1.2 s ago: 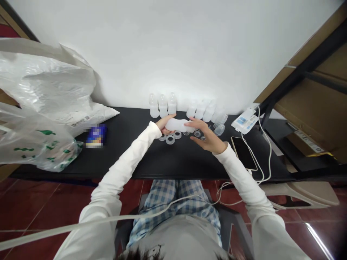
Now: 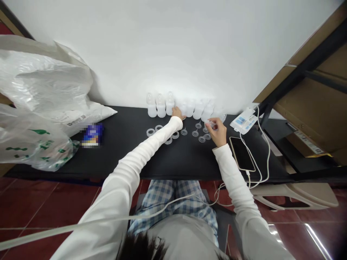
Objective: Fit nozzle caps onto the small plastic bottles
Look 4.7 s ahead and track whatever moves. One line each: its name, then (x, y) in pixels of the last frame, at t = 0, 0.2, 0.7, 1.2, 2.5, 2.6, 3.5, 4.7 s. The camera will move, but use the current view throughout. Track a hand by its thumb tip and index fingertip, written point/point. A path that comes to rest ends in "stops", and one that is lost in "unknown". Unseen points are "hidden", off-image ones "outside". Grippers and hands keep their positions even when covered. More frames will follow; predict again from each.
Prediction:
frosted plastic bottle: (152, 108) (152, 108) (152, 108) (152, 108) (146, 102) (163, 114) (160, 113) (180, 116)
translucent screw ring: (209, 124) (205, 123) (183, 120) (152, 119) (152, 125) stops
translucent screw ring: (151, 100) (151, 100) (151, 100) (151, 100) (151, 92) (174, 110) (171, 109) (182, 108)
clear nozzle tip: (213, 125) (208, 124) (187, 119) (191, 123) hidden hidden hidden hidden
clear nozzle tip: hidden hidden hidden hidden hidden hidden (177, 107) (184, 103)
clear dome cap: (150, 96) (150, 96) (150, 96) (150, 96) (153, 86) (181, 108) (222, 121) (218, 127)
left hand: (186, 117)/(180, 109) (187, 114)/(182, 111) (184, 113)/(183, 115) (155, 114)/(150, 116) (152, 110)/(145, 100) (163, 118)/(161, 106) (160, 102)/(165, 114) (182, 124)/(179, 116)
right hand: (206, 123)/(208, 121) (202, 120)/(203, 122) (185, 118)/(186, 119) (188, 123)/(189, 123) (197, 117)/(193, 116) (200, 109)/(192, 112) (210, 121)/(217, 117) (213, 124)/(219, 122)

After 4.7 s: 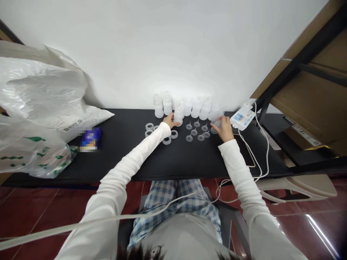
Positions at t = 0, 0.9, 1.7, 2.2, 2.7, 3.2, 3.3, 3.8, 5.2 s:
frosted plastic bottle: (178, 116) (181, 117) (183, 112) (187, 113) (183, 112) stops
frosted plastic bottle: (158, 109) (158, 109) (158, 109) (158, 109) (158, 109) (158, 109) (158, 109) (158, 109) (179, 119)
translucent screw ring: (180, 108) (194, 115) (213, 114) (211, 118) (182, 121) (137, 124) (138, 132) stops
translucent screw ring: (158, 102) (158, 102) (158, 102) (158, 102) (158, 102) (158, 102) (158, 102) (158, 102) (192, 117)
clear nozzle tip: (181, 103) (201, 115) (218, 115) (214, 118) (186, 120) (205, 120) (210, 127) (213, 137) (212, 137)
clear dome cap: (157, 97) (157, 97) (157, 97) (157, 97) (157, 97) (157, 97) (157, 97) (157, 97) (197, 115)
left hand: (180, 124)/(177, 116) (180, 102)/(184, 117) (185, 121)/(179, 116) (186, 119)/(185, 120) (183, 112)/(184, 119) (142, 118)/(139, 124) (143, 129)/(134, 128) (140, 135)/(137, 128) (179, 126)/(179, 116)
right hand: (212, 122)/(218, 120) (192, 112)/(193, 111) (209, 115)/(215, 109) (211, 114)/(211, 113) (185, 116)/(187, 118) (201, 123)/(204, 119) (208, 128)/(211, 125) (212, 136)/(213, 133) (190, 107)/(192, 115)

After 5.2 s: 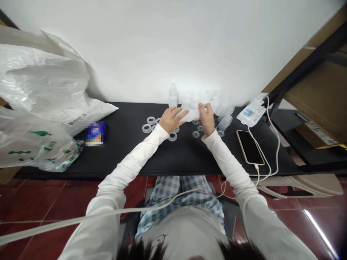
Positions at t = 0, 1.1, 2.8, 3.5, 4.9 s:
frosted plastic bottle: (188, 115) (182, 122) (188, 110) stops
translucent screw ring: (200, 113) (195, 119) (199, 115) (174, 114) (169, 117)
left hand: (186, 121)/(186, 111) (187, 119)/(183, 118) (199, 118)/(196, 120) (176, 106)/(170, 114) (169, 107)/(171, 117)
right hand: (198, 102)/(200, 110) (200, 123)/(200, 113) unknown

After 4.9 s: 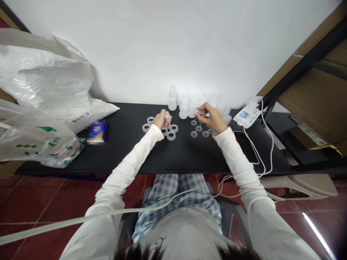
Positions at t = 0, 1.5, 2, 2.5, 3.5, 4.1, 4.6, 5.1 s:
frosted plastic bottle: (172, 102) (181, 106) (177, 118) (159, 106) (183, 118) (185, 122) (178, 124) (169, 107)
translucent screw ring: (172, 95) (193, 102) (188, 118) (167, 101) (197, 121) (198, 122) (193, 123) (206, 112)
clear nozzle tip: hidden hidden hidden (172, 97) hidden hidden (198, 124) (210, 115)
clear dome cap: (172, 90) (198, 99) (197, 118) (216, 114) hidden hidden hidden hidden
left hand: (168, 107)/(170, 117) (184, 118)/(174, 102) (171, 106)/(173, 115) (152, 95)/(161, 104) (180, 121)/(183, 114) (187, 124)/(183, 120) (178, 112)/(176, 130) (175, 110)/(168, 106)
right hand: (193, 117)/(194, 113) (195, 92)/(194, 92) (188, 121)/(192, 117) (208, 114)/(209, 110) (202, 109)/(198, 115) (199, 113)/(195, 118) (187, 131)/(189, 123) (200, 116)/(204, 109)

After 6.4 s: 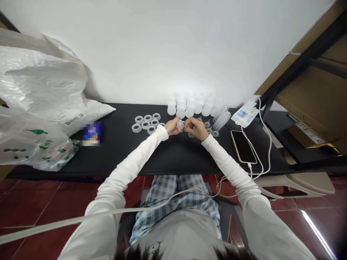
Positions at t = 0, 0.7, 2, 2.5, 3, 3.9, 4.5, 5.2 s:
translucent screw ring: (181, 125) (177, 124) (163, 121) (163, 119) (174, 119) (177, 122) stops
clear nozzle tip: (185, 126) (191, 121) (187, 129) hidden hidden (182, 120) stops
right hand: (185, 127)/(185, 126) (190, 125)/(190, 121) (179, 137)/(177, 138) (184, 131)/(182, 132) (186, 131)/(185, 130) (180, 119)/(180, 117) (179, 119)/(182, 115) (180, 119)/(179, 118)

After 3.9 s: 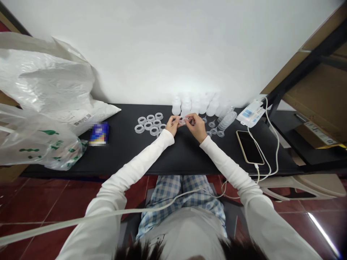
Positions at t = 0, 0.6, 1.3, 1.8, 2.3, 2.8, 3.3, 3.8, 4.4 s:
frosted plastic bottle: (176, 106) (176, 106) (176, 106) (176, 106) (176, 106) (176, 106) (176, 106) (175, 105) (179, 118)
translucent screw ring: (182, 122) (184, 122) (184, 121) (184, 121) (185, 121) (184, 120) (189, 119) (191, 118) (190, 116)
clear nozzle tip: (187, 121) (186, 120) (185, 121) (185, 122) (185, 123) (185, 121) (193, 119) (195, 117) (196, 117)
left hand: (180, 114)/(178, 118) (184, 118)/(182, 119) (184, 121)/(182, 118) (186, 122)/(181, 119) (186, 122)/(183, 120) (184, 121)/(179, 119) (177, 114)/(173, 107) (179, 107)/(172, 100) (183, 125)/(181, 109)
right hand: (185, 119)/(185, 118) (184, 119)/(187, 116) (185, 120)/(184, 118) (185, 122)/(185, 119) (185, 120)/(186, 119) (184, 122)/(185, 117) (189, 118)/(192, 117) (193, 116)/(196, 116) (192, 118)/(191, 112)

